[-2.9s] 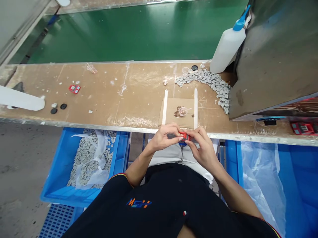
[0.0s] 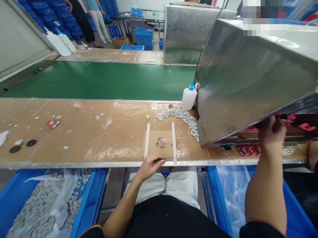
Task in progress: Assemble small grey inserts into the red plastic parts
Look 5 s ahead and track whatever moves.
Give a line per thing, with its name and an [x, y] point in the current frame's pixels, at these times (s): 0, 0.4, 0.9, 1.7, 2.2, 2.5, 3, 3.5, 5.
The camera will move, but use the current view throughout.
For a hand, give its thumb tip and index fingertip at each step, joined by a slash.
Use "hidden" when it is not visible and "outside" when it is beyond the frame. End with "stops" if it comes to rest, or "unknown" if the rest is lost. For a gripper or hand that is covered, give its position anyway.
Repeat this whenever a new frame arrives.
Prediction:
red plastic toy car shell: hidden [180, 177] [164, 163] [161, 156] [159, 154] [159, 155] [160, 156] [159, 155] [158, 158]
thin wooden glue stick: [164, 141] [164, 141] [164, 141] [164, 141] [165, 142] [163, 149] [162, 152] [162, 142] [166, 144]
left hand: [163, 161]/[165, 161] [181, 184]/[188, 172] [165, 168]/[166, 159] [161, 160]/[163, 153] [161, 157]/[162, 152] [161, 157]/[163, 152] [161, 157]/[163, 153] [160, 157]/[162, 152] [159, 160]/[162, 153]
right hand: [264, 118]/[246, 124] [186, 173]/[179, 170] [162, 165]/[164, 156] [166, 143]/[167, 138] [167, 141]/[166, 143] [167, 149]/[165, 150] [164, 150]/[162, 153] [164, 141]/[162, 144] [173, 140]/[172, 142]

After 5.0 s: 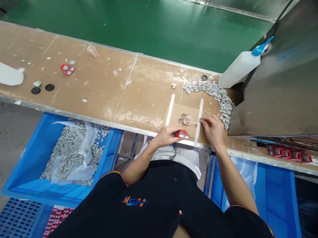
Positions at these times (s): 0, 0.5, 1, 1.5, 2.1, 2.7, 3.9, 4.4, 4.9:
red plastic toy car shell: [182, 135] [183, 138] [180, 138] [187, 138] [191, 140] [193, 147] hidden outside outside
red plastic toy car shell: hidden hidden hidden hidden hidden hidden hidden [226, 160] [179, 132]
small grey insert: [201, 120] [186, 135] hidden hidden hidden hidden hidden hidden hidden
left hand: [183, 137]/[187, 132] [183, 141]/[186, 135] [183, 141]/[184, 137] [186, 144]/[188, 139] [189, 145]/[191, 136] [191, 150]/[198, 144] [190, 138]/[189, 136] [204, 164]/[211, 146] [182, 136]/[183, 130]
right hand: [203, 121]/[200, 122] [187, 134]/[186, 137] [186, 138]/[184, 141] [188, 143]/[188, 133] [193, 145]/[193, 137] [193, 148]/[193, 151] unknown

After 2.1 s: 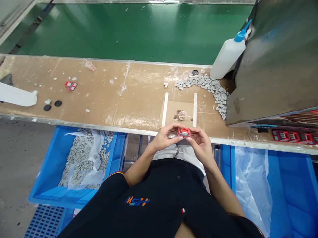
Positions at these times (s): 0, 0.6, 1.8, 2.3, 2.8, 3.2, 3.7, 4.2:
red plastic toy car shell: [183, 132] [186, 139] hidden outside outside hidden hidden hidden
red plastic toy car shell: hidden hidden hidden [222, 149] [175, 128] [176, 127] [176, 129] [178, 129]
left hand: [183, 137]/[185, 129] [186, 142]/[192, 136] [185, 132]/[186, 130] [199, 154]/[205, 136] [178, 131]/[179, 125] [178, 129]/[179, 124] [174, 132]/[177, 126] [179, 130]/[180, 126]
right hand: [187, 137]/[187, 129] [187, 140]/[188, 143] unknown

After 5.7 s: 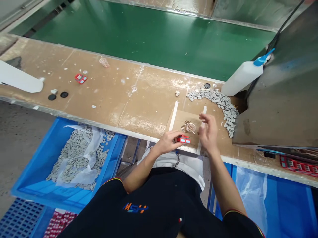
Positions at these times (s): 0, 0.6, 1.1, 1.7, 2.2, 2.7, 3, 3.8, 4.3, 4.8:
red plastic toy car shell: [183, 139] [180, 138] [181, 142] [179, 144] [185, 147] [198, 159] [206, 168] [197, 168] [198, 173] [262, 179]
small grey insert: hidden [194, 94] [197, 136] hidden hidden hidden hidden hidden hidden hidden
left hand: [185, 141]/[186, 136] [183, 142]/[184, 137] [181, 144]/[187, 135] [181, 146]/[184, 142] [183, 145]/[185, 143] [189, 153]/[189, 154] [192, 157]/[189, 158] [192, 162]/[197, 155] [191, 166]/[195, 158] [193, 158]/[198, 147]
right hand: [198, 121]/[196, 114] [196, 100]/[190, 103] [198, 134]/[194, 132] [186, 143]/[184, 147] [187, 148]/[185, 141] [189, 154]/[189, 146] [190, 159]/[190, 152] [195, 161]/[194, 164] [193, 164]/[193, 165] [251, 176]/[247, 178]

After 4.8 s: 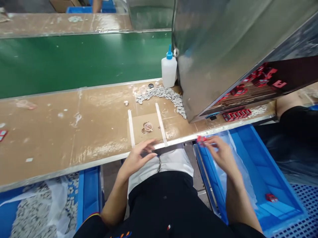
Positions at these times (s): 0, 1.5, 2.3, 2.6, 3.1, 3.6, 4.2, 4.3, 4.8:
red plastic toy car shell: [202, 140] [233, 113] hidden hidden hidden hidden hidden hidden hidden
thin wooden glue stick: [151, 129] [151, 129] [151, 129] [148, 130] [151, 128] [150, 136] [148, 136] [151, 129] [151, 124]
left hand: [156, 154]/[158, 141] [147, 151]/[150, 150] [150, 149]/[150, 140] [149, 145]/[148, 140] stops

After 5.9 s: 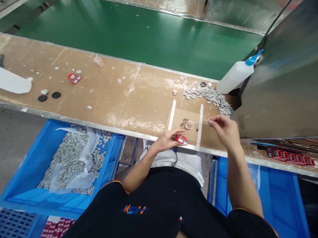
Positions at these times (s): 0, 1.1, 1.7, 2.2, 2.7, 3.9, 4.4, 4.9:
red plastic toy car shell: [181, 139] [183, 142] [190, 145] [188, 142] [186, 141] [313, 158] hidden hidden
left hand: [182, 143]/[185, 132] [184, 144]/[185, 140] [189, 148]/[187, 150] [187, 146]/[192, 140] [186, 146]/[191, 140] [189, 143]/[189, 140] [188, 141]/[188, 139] [190, 147]/[192, 146]
right hand: [204, 121]/[204, 122] [187, 144]/[185, 138] [190, 149]/[189, 143] [193, 145]/[191, 145] [189, 144]/[190, 146] [304, 143]/[301, 145] unknown

